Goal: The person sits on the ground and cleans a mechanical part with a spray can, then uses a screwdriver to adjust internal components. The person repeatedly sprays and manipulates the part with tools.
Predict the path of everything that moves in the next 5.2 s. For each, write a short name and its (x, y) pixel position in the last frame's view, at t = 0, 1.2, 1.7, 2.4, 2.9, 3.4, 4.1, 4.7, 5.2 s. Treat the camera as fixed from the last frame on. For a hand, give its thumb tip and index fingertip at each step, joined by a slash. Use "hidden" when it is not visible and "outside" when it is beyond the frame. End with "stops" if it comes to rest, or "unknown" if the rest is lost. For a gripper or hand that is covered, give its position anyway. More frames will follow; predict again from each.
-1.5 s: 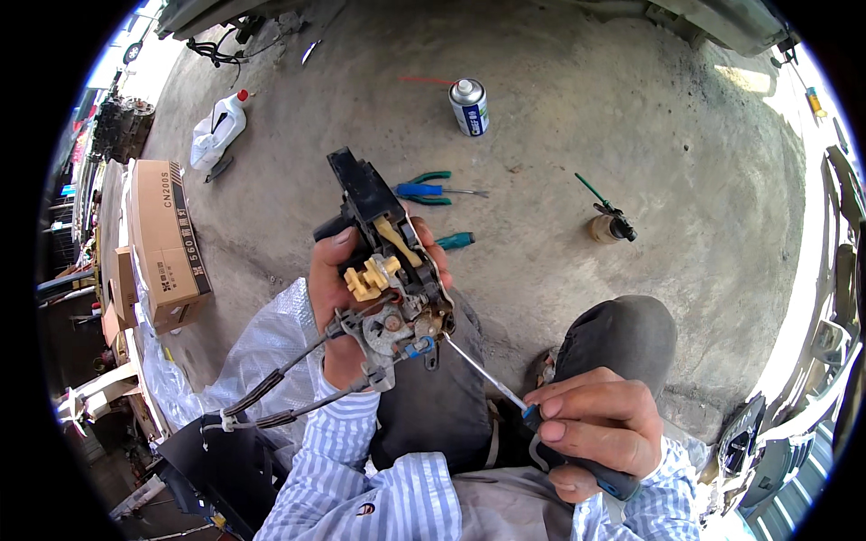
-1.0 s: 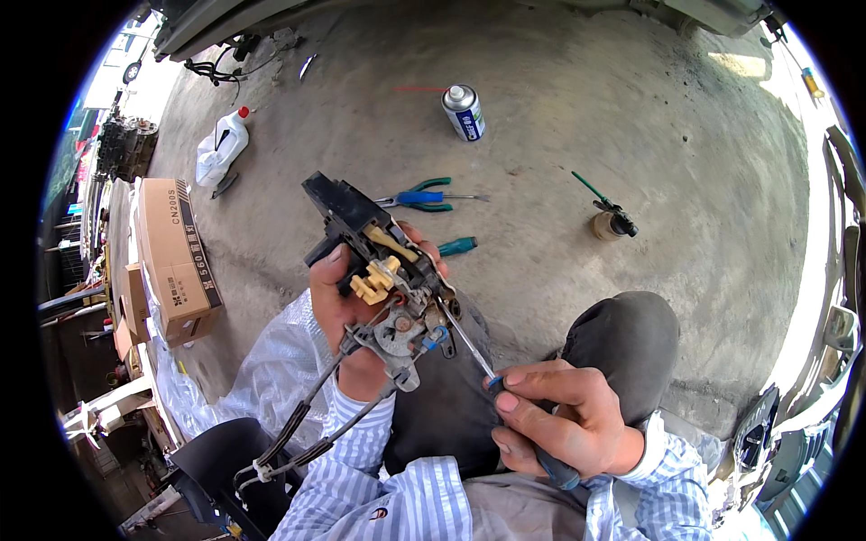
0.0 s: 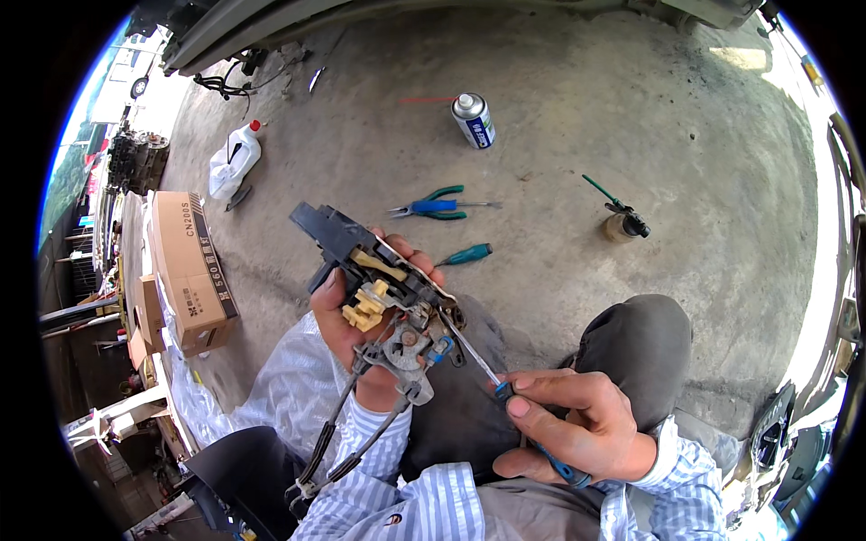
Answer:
car door latch assembly with cables: (383, 287) (378, 286) (373, 289) (380, 285) (381, 293) (376, 291) (361, 297) (373, 296) (378, 294)
black and blue handled screwdriver: (510, 398) (524, 392) (523, 409) (512, 395) (522, 395) (522, 409) (505, 420) (520, 417) (527, 418)
left hand: (320, 276)/(374, 232) (319, 277)/(367, 231) (319, 277)/(370, 232) (318, 275)/(366, 229) (318, 280)/(370, 227) (316, 282)/(369, 230) (307, 281)/(354, 232) (322, 280)/(388, 230) (328, 263)/(397, 230)
right hand: (483, 465)/(509, 409) (509, 432)/(525, 409) (510, 442)/(523, 423) (500, 433)/(519, 416) (511, 430)/(524, 411) (509, 439)/(521, 424) (497, 452)/(511, 436) (524, 451)/(517, 434) (539, 462)/(517, 444)

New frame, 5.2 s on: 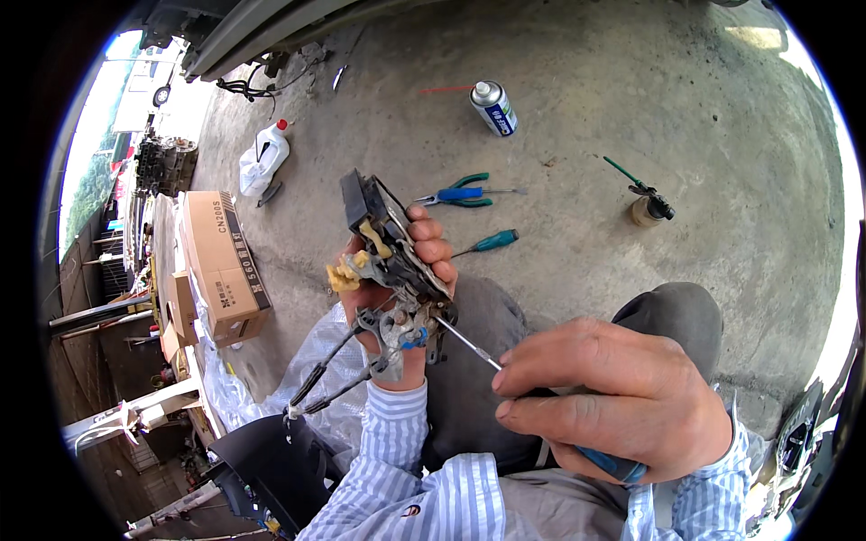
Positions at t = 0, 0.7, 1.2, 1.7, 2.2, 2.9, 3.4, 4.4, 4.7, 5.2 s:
car door latch assembly with cables: (392, 270) (399, 275) (408, 271) (417, 275) (403, 273) (400, 252) (400, 259) (413, 259) (408, 258) (410, 266)
black and blue handled screwdriver: (529, 390) (535, 398) (555, 391) (622, 366) (555, 381) (512, 375) (512, 370) (528, 371) (532, 379) (535, 375)
right hand: (542, 440)/(515, 415) (541, 455)/(523, 414) (555, 434)/(538, 409) (634, 429)/(648, 381) (554, 422)/(567, 386) (494, 425)/(507, 369) (494, 413)/(509, 381) (506, 397)/(518, 376) (518, 405)/(527, 383) (516, 400)/(527, 377)

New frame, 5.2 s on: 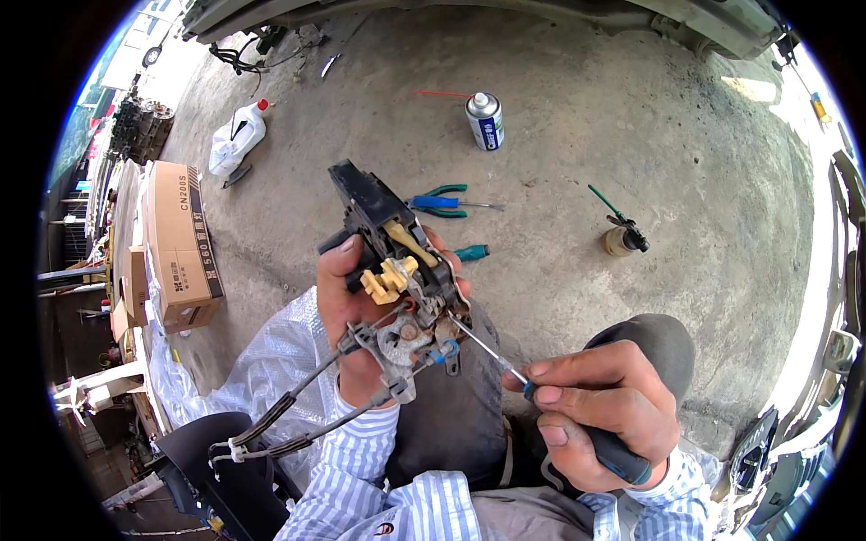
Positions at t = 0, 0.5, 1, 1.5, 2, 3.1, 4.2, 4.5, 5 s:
car door latch assembly with cables: (405, 273) (406, 273) (426, 261) (419, 262) (425, 260) (420, 263) (420, 269) (418, 274) (431, 272)
black and blue handled screwdriver: (540, 398) (537, 407) (534, 394) (548, 389) (535, 382) (558, 380) (567, 377) stops
left hand: (341, 245)/(418, 218) (343, 245)/(422, 221) (354, 238)/(427, 217) (352, 239)/(426, 219) (358, 238)/(430, 221) (353, 233)/(429, 211) (358, 235)/(437, 216) (361, 238)/(440, 218) (376, 232)/(447, 223)
right hand: (517, 422)/(535, 399) (525, 429)/(540, 414) (514, 411)/(533, 400) (559, 411)/(560, 392) (523, 402)/(538, 386) (556, 399)/(565, 383) (572, 393)/(576, 377) (581, 393)/(575, 380) (590, 392)/(580, 378)

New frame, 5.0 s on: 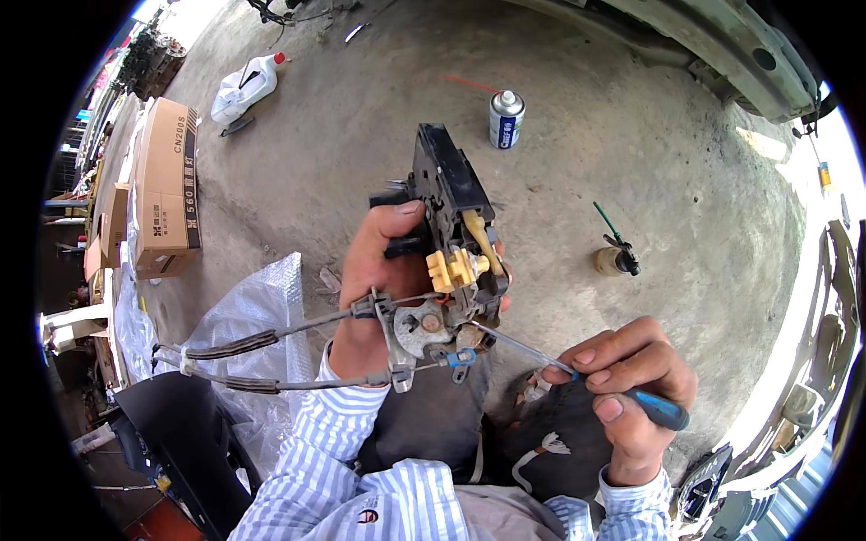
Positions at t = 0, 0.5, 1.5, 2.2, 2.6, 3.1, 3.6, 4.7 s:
car door latch assembly with cables: (453, 257) (470, 258) (470, 246) (475, 248) (476, 253) (473, 253) (477, 258) (454, 265)
black and blue handled screwdriver: (582, 377) (586, 371) (594, 353) (600, 356) (597, 373) (610, 379) (597, 382) (631, 403)
left hand: (402, 205)/(478, 210) (425, 205)/(500, 223) (427, 198)/(496, 212) (433, 198)/(501, 214) (436, 204)/(505, 218) (430, 201)/(501, 219) (431, 207)/(502, 225) (398, 213)/(480, 218)
right hand: (600, 398)/(592, 385) (598, 396)/(593, 377) (613, 362)/(601, 351) (616, 364)/(608, 352) (606, 379)/(602, 371) (631, 385)/(623, 373) (617, 392)/(610, 380) (677, 387)/(644, 351)

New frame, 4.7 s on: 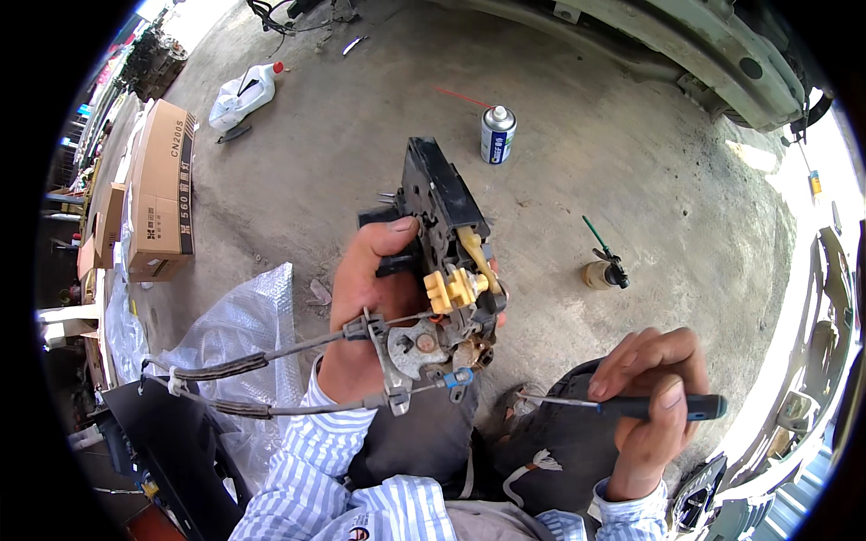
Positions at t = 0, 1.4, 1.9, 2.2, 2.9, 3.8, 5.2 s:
car door latch assembly with cables: (447, 270) (470, 282) (488, 292) (482, 281) (477, 267) (490, 260) (482, 245)
black and blue handled screwdriver: (622, 406) (526, 378) (547, 378) (541, 381) (658, 366) (601, 392) (567, 392)
left hand: (394, 219)/(473, 226) (414, 235)/(498, 240) (447, 245)/(508, 236) (434, 234)/(508, 235) (419, 213)/(492, 215) (455, 209)/(507, 217) (497, 217)/(507, 228)
right hand: (668, 388)/(634, 355) (476, 395)/(529, 328) (494, 395)/(542, 339) (494, 393)/(532, 334) (715, 331)/(656, 321) (595, 420)/(623, 390) (565, 401)/(557, 382)

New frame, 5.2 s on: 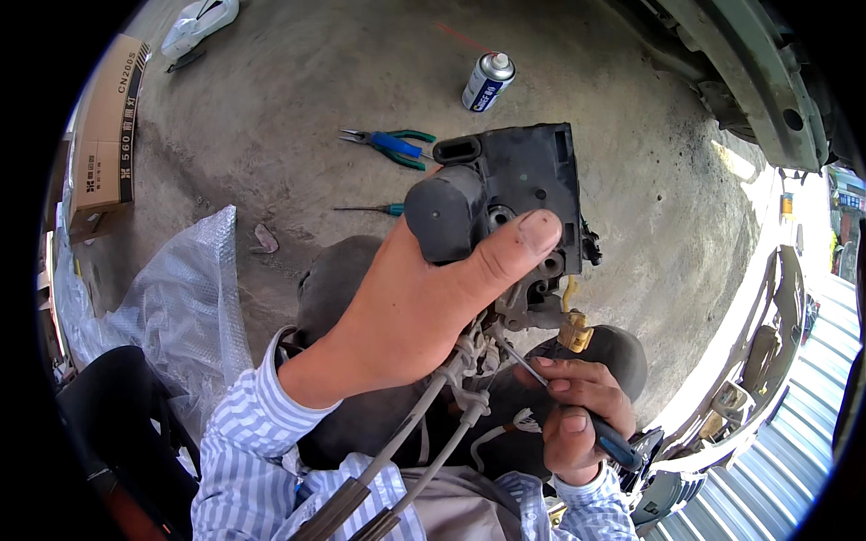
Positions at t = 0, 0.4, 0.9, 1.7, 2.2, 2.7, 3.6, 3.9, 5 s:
car door latch assembly with cables: (507, 243) (510, 254) (516, 268) (526, 281) (528, 275) (527, 276) (525, 267) (528, 272) (528, 276)
black and blue handled screwdriver: (566, 402) (555, 416) (539, 426) (560, 396) (570, 398) (558, 400) (508, 427) (509, 431) (552, 393)
left hand: (545, 221)/(533, 220) (555, 247)/(524, 231) (550, 274)/(520, 248) (562, 290)/(529, 246) (565, 281)/(533, 241) (563, 285)/(532, 244) (558, 276)/(525, 237) (559, 277)/(527, 243) (559, 284)/(528, 248)
right hand: (566, 413)/(554, 387) (531, 432)/(547, 397) (491, 422)/(527, 392) (512, 386)/(541, 377) (530, 365)/(551, 377) (526, 372)/(541, 374) (476, 404)/(505, 395) (466, 410)/(507, 395) (522, 365)/(533, 373)

